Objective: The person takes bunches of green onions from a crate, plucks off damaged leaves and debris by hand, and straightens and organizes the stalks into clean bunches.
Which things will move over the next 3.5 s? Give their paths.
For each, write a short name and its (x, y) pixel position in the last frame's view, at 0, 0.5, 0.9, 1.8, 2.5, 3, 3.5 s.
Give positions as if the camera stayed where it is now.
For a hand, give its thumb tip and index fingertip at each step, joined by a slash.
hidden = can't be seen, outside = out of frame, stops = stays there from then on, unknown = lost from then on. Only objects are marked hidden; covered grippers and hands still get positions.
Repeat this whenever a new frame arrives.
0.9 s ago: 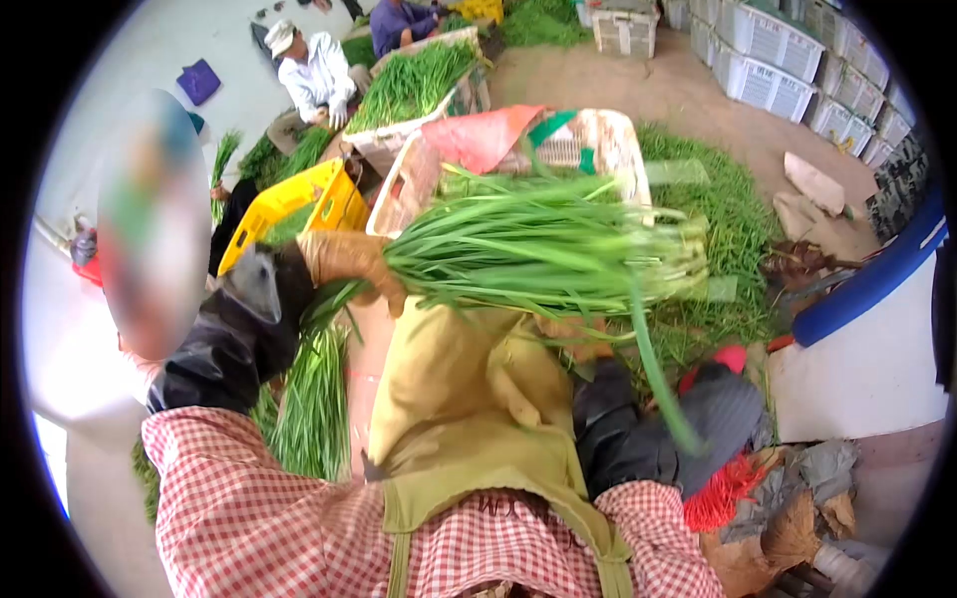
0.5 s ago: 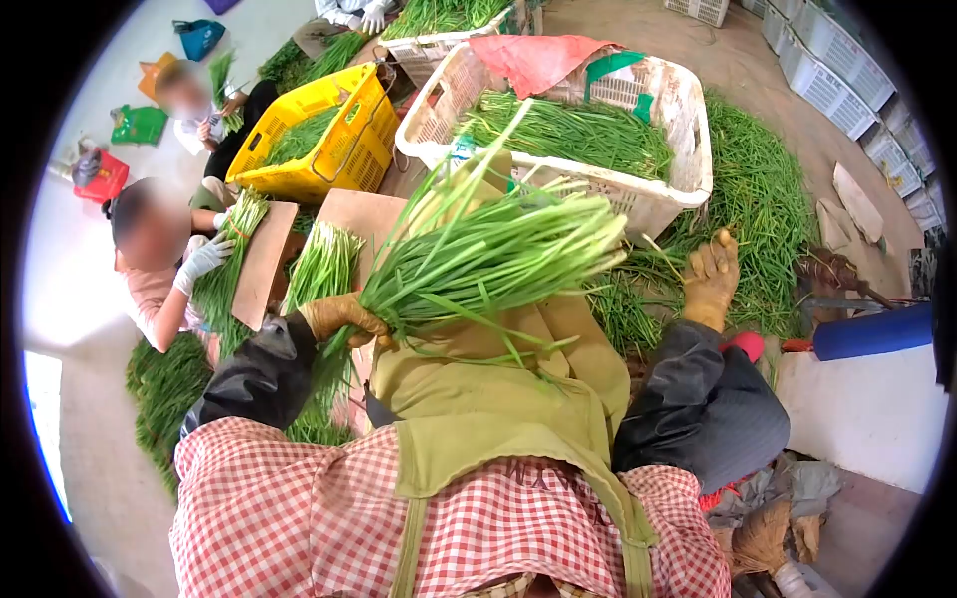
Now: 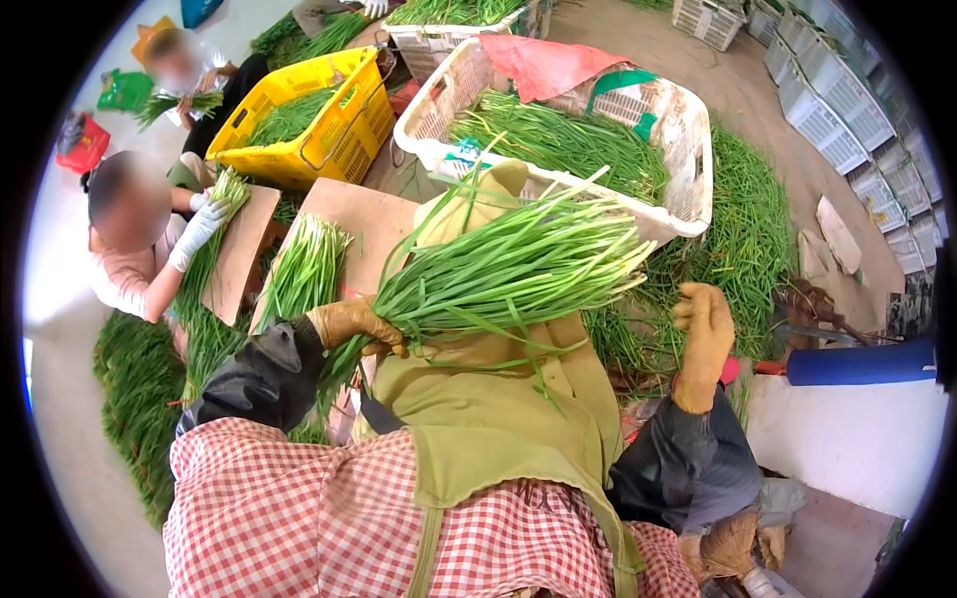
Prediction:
bunch of green onions: (481, 274) (465, 281) (471, 281) (485, 224) stops
left hand: (398, 343)/(404, 345) (393, 354)/(399, 342) (396, 356)/(409, 338) (385, 299)/(383, 320) stops
right hand: (691, 294)/(683, 290) (575, 261)/(569, 267) (509, 312)/(508, 328) (640, 332)/(636, 330) (655, 268)/(645, 264) (611, 231)/(606, 238) (754, 279)/(738, 262)

